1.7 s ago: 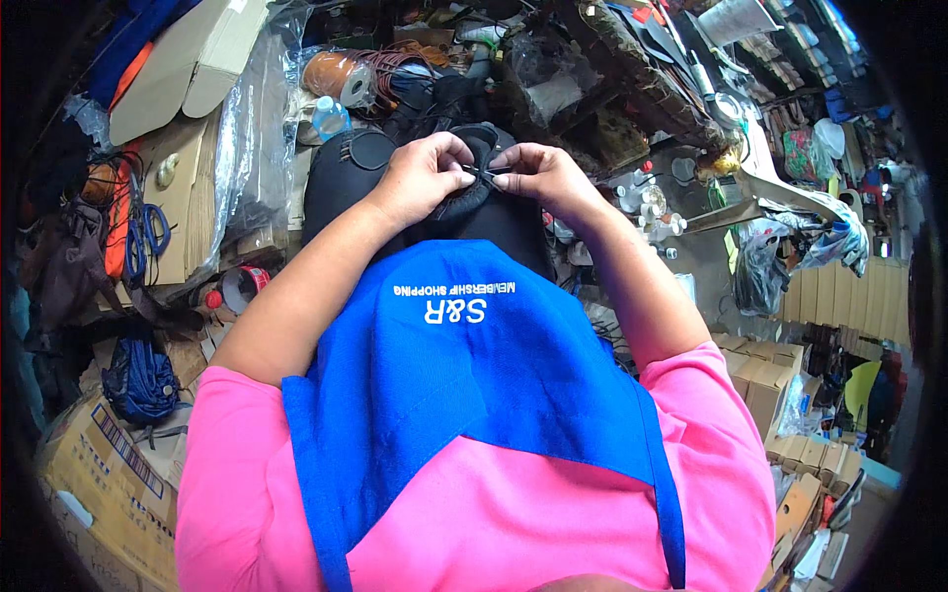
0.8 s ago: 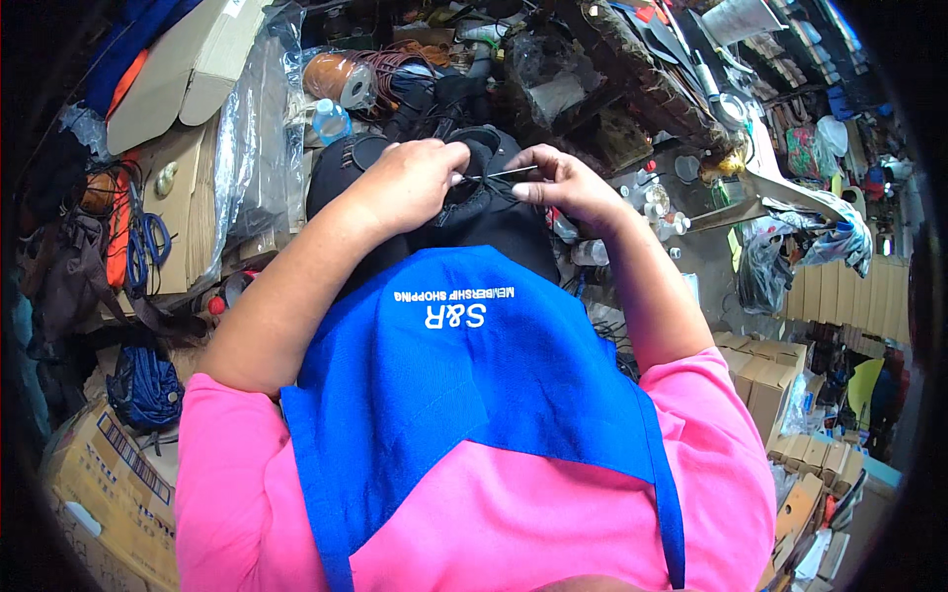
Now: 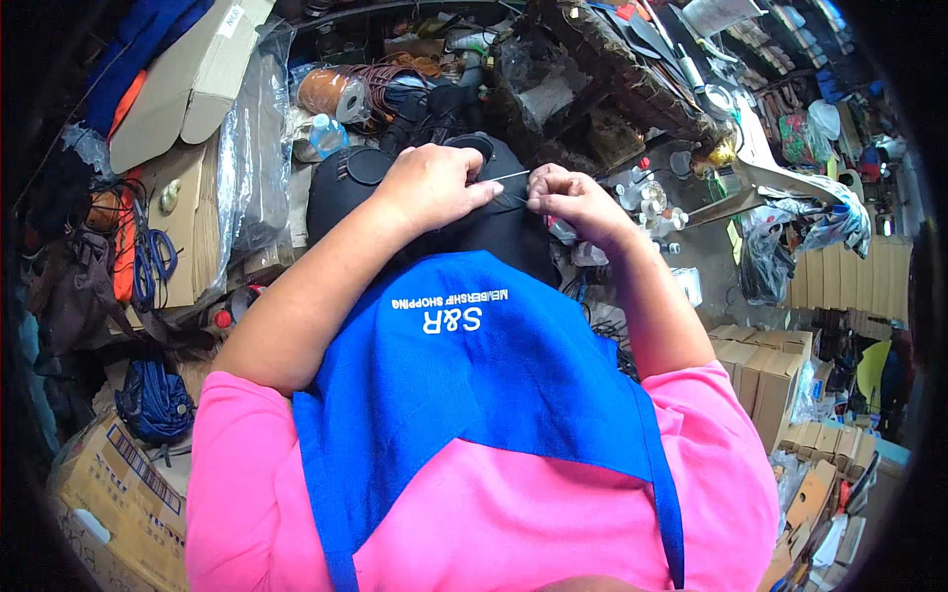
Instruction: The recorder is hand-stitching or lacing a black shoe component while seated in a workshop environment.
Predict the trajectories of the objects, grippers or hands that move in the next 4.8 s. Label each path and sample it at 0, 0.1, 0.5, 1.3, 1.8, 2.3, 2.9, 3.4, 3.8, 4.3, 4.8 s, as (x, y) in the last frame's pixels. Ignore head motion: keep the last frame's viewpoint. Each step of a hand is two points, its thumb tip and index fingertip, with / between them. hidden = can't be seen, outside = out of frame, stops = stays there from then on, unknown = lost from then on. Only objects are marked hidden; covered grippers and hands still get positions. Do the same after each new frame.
black shoe: (468, 166) (469, 165) (467, 184) (455, 187) (455, 187) (455, 187) (470, 189) (460, 187) (471, 188) (461, 188) (448, 190)
metal sewing needle: (505, 176) (505, 178) hidden hidden hidden hidden (497, 176) (482, 182) (483, 187) (472, 181) hidden
black stitching thread: (512, 200) (515, 202) (485, 179) (483, 184) (458, 183) (427, 182) (497, 190) hidden hidden hidden (513, 161)
left hand: (491, 186)/(465, 180) (497, 187)/(465, 181) (471, 179)/(462, 175) (421, 194)/(430, 189) (503, 194)/(499, 201) (52, 247)/(47, 240) (475, 177)/(476, 154) (468, 181)/(473, 176) (467, 191)/(481, 181) (450, 170)/(451, 142) (366, 109)/(366, 147)
right hand: (531, 206)/(532, 205) (551, 192)/(552, 195) (514, 186)/(505, 173) (528, 186)/(520, 182) (530, 115)/(509, 124) (682, 237)/(682, 231) (523, 177)/(514, 168) (504, 187)/(495, 179) (515, 202)/(498, 193) (492, 188)/(490, 185) (543, 129)/(531, 139)

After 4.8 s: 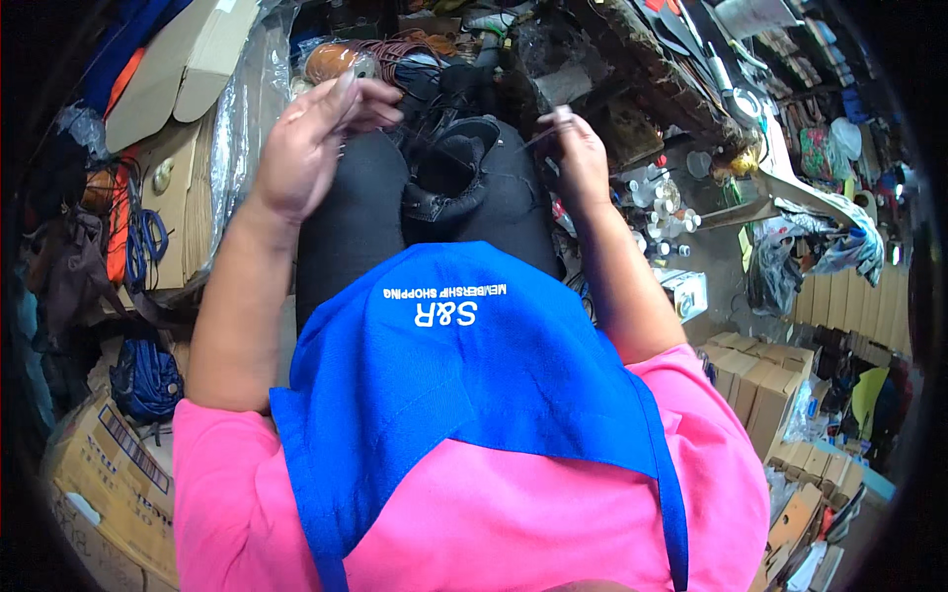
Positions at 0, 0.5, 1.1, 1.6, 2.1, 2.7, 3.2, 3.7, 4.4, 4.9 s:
black shoe: (447, 178) (447, 178) (469, 170) (468, 170) (467, 183) (466, 182) (460, 179) (457, 182) (455, 183) (470, 173)
metal sewing needle: hidden hidden hidden hidden hidden (509, 178) (497, 174) (491, 170) (481, 176) (453, 191)
black stitching thread: (518, 151) (444, 168) (493, 187) (493, 187) hidden hidden hidden hidden hidden hidden
left hand: (360, 89)/(360, 130) (329, 87)/(316, 136) (456, 226)/(445, 189) (457, 213)/(454, 191) (487, 171)/(487, 154) (472, 170)/(485, 163) (475, 169)/(489, 163) (480, 169)/(491, 164) (470, 171)/(488, 158) (422, 197)/(437, 184)
right hand: (555, 117)/(542, 126) (608, 144)/(603, 175) (514, 154)/(508, 117) (513, 156)/(525, 133) (509, 202)/(525, 201) (526, 192)/(509, 173) (521, 179)/(509, 168) (514, 182)/(503, 170) (506, 186)/(493, 174) (507, 217)/(487, 185)

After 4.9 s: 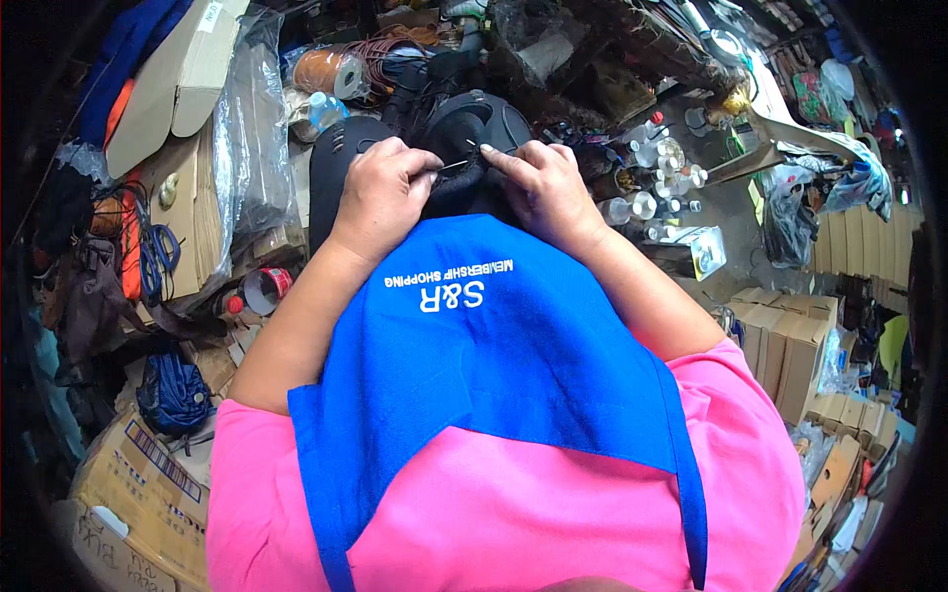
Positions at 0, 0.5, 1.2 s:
metal sewing needle: (453, 164) (465, 147) (478, 147)
left hand: (424, 174)/(437, 159) (437, 155)/(450, 142) (452, 155)/(464, 144)
right hand: (511, 184)/(486, 155) (533, 153)/(496, 145) (518, 155)/(494, 144)

